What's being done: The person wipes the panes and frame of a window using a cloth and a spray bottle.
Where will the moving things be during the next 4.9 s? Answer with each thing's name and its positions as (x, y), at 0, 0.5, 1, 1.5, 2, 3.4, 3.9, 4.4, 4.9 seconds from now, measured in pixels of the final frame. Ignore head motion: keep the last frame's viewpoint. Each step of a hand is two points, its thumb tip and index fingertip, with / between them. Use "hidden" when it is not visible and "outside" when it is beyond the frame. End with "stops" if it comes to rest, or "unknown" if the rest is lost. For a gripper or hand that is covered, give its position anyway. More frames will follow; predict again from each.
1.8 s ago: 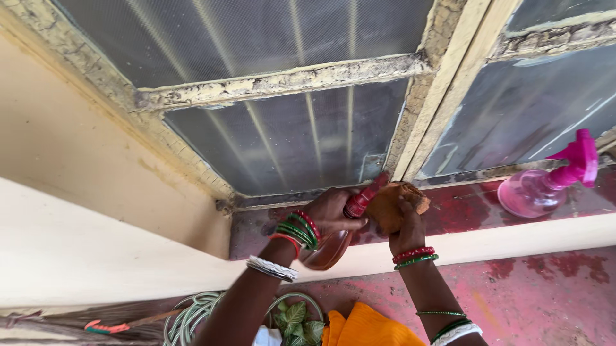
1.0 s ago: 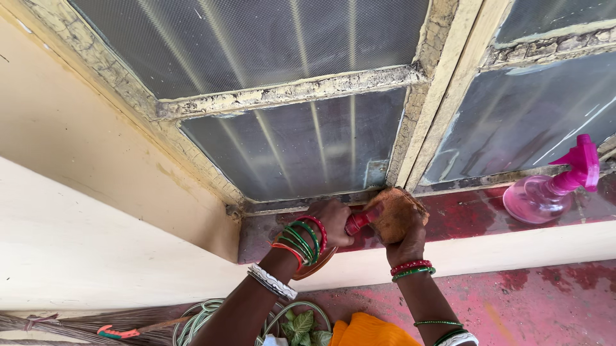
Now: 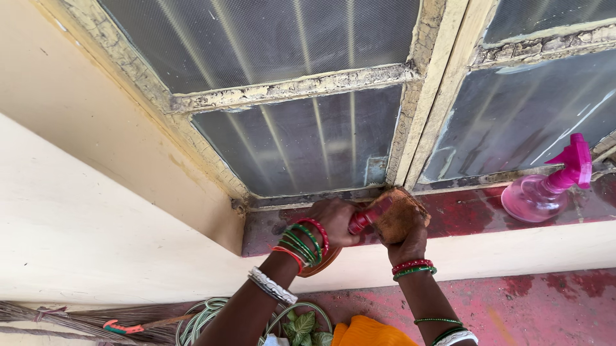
orange cloth: (398, 213) (393, 213) (382, 210) (370, 210) (362, 198) (435, 115) (429, 127) (417, 154) (414, 165)
amber spray bottle with red trigger: (329, 245) (314, 236) (268, 218) (273, 225) stops
left hand: (360, 241)/(349, 226) (331, 230)/(330, 207) (284, 219)/(261, 184) (239, 230)/(233, 190) (285, 159)/(287, 150) (359, 107)/(405, 64) (385, 110)/(433, 91) (418, 101)/(463, 92) (423, 107)/(454, 91)
right hand: (417, 208)/(407, 202) (416, 207)/(404, 201) (402, 202)/(393, 198) (391, 200)/(385, 195) (386, 192)/(382, 181) (398, 132)/(415, 113) (397, 138)/(465, 118) (400, 161)/(447, 141) (397, 168)/(439, 156)

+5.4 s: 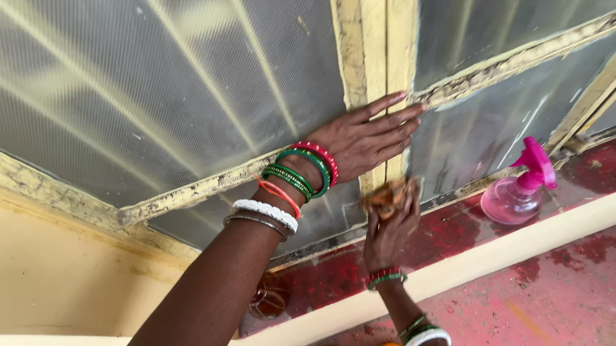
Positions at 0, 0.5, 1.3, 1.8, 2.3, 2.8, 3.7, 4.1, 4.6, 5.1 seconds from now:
orange cloth: (388, 199) (388, 180) (387, 216) (388, 222) (394, 224) (384, 221) (388, 214) (393, 204) (390, 213) (391, 171)
left hand: (380, 151)/(407, 131) (379, 161)/(402, 139) (382, 152)/(399, 135) (380, 153)/(399, 138) (389, 190)/(405, 176) (388, 193)/(397, 180) (394, 194)/(418, 183) (369, 158)/(401, 141) (366, 159)/(398, 144) (364, 159)/(410, 139)
right hand: (373, 204)/(410, 187) (375, 186)/(409, 165) (387, 215)/(409, 200) (381, 221)/(408, 206) (394, 221)/(413, 219) (375, 224)/(405, 221) (382, 213)/(405, 199) (390, 215)/(409, 194) (391, 220)/(403, 205) (392, 191)/(412, 160)

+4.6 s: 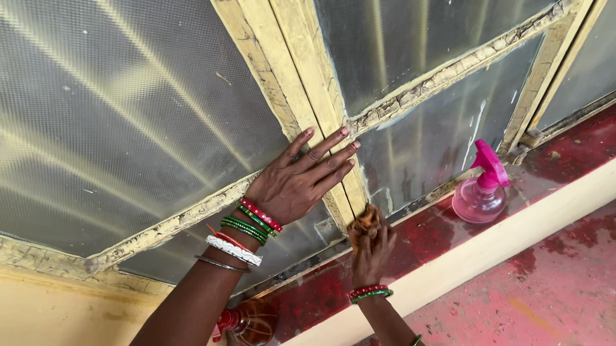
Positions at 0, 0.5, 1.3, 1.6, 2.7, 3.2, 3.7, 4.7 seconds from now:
orange cloth: (366, 226) (353, 188) (353, 188) (358, 203) (364, 213) (361, 221) (342, 218) (344, 202)
left hand: (322, 180)/(351, 163) (320, 181)/(358, 159) (319, 176)/(351, 148) (323, 179)/(354, 151) (318, 177)/(350, 159) (314, 180)/(343, 163) (325, 184)/(344, 166) (327, 188)/(345, 170)
right hand: (367, 233)/(378, 217) (355, 207)/(371, 176) (353, 193)/(370, 175) (355, 218)/(372, 191) (360, 222)/(382, 207) (350, 228)/(385, 211) (340, 233)/(336, 219) (337, 225)/(335, 204)

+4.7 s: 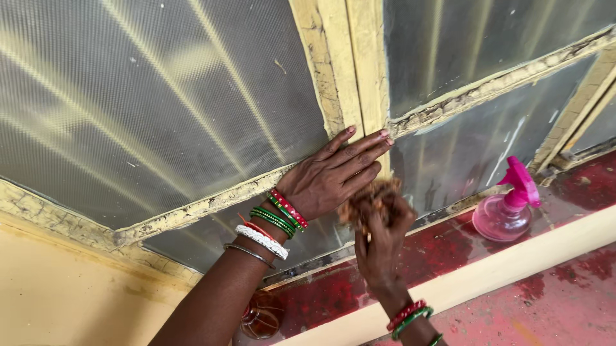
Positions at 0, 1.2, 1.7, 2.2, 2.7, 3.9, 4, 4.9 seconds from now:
orange cloth: (371, 203) (375, 202) (360, 241) (369, 248) (385, 237) (388, 229) (386, 231) (361, 263)
left hand: (359, 186)/(380, 169) (355, 181)/(386, 161) (358, 188)/(385, 160) (362, 191)/(388, 161) (360, 191)/(385, 163) (359, 232)/(346, 225) (354, 232)/(343, 228) (342, 224)/(333, 217)
right hand: (360, 224)/(361, 203) (366, 222)/(376, 201) (360, 262)/(361, 240) (356, 259)/(375, 237) (371, 246)/(402, 226) (418, 211)/(401, 195) (413, 211)/(401, 201) (381, 255)/(381, 204)

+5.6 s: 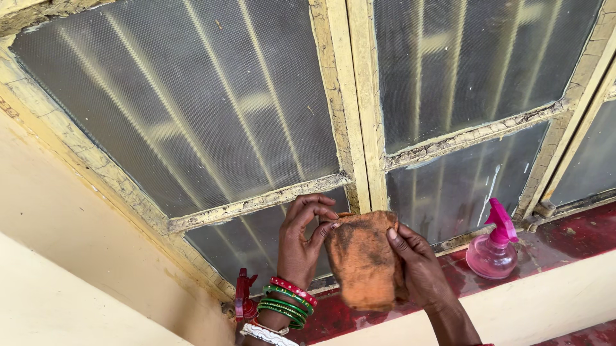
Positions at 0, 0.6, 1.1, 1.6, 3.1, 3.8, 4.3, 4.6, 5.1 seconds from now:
orange cloth: (366, 259) (378, 251) (386, 247) (377, 253) (368, 244) (390, 257) (370, 224) (372, 207) (389, 142)
left hand: (336, 224)/(334, 217) (357, 238)/(353, 222) (328, 226)/(331, 213) (336, 222)/(333, 211) (352, 219)/(353, 209) (378, 234)/(360, 203) (370, 238)/(350, 201) (358, 210)/(340, 178) (314, 158)/(322, 145)
right hand: (395, 235)/(377, 231) (406, 228)/(395, 222) (436, 219)/(423, 214) (404, 230)/(396, 220) (409, 218)/(384, 217) (396, 240)/(408, 192) (402, 226)/(405, 203) (365, 239)/(374, 195) (360, 187)/(390, 144)

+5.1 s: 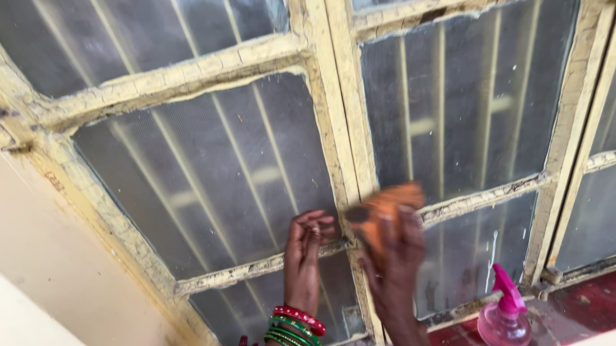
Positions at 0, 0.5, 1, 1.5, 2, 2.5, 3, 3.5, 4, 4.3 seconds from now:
orange cloth: (385, 211) (367, 179) (362, 179) (340, 111) (344, 143) (382, 12) (394, 19) (394, 56) (408, 54) (506, 37)
left hand: (317, 226)/(325, 213) (327, 185)/(331, 168) (294, 151)/(299, 127) (284, 162)/(287, 126) (290, 157)/(302, 128) (357, 58)/(342, 5) (346, 74)/(348, 15) (343, 75)/(352, 17) (340, 77)/(354, 26) (336, 86)/(354, 34)
right hand: (360, 253)/(386, 214) (342, 201)/(347, 168) (340, 207)/(349, 174) (320, 143)/(318, 101) (329, 175)/(323, 141) (351, 67)/(352, 6) (366, 63)/(371, 15) (374, 90)/(386, 42) (376, 88)/(400, 43) (471, 69)/(495, 30)

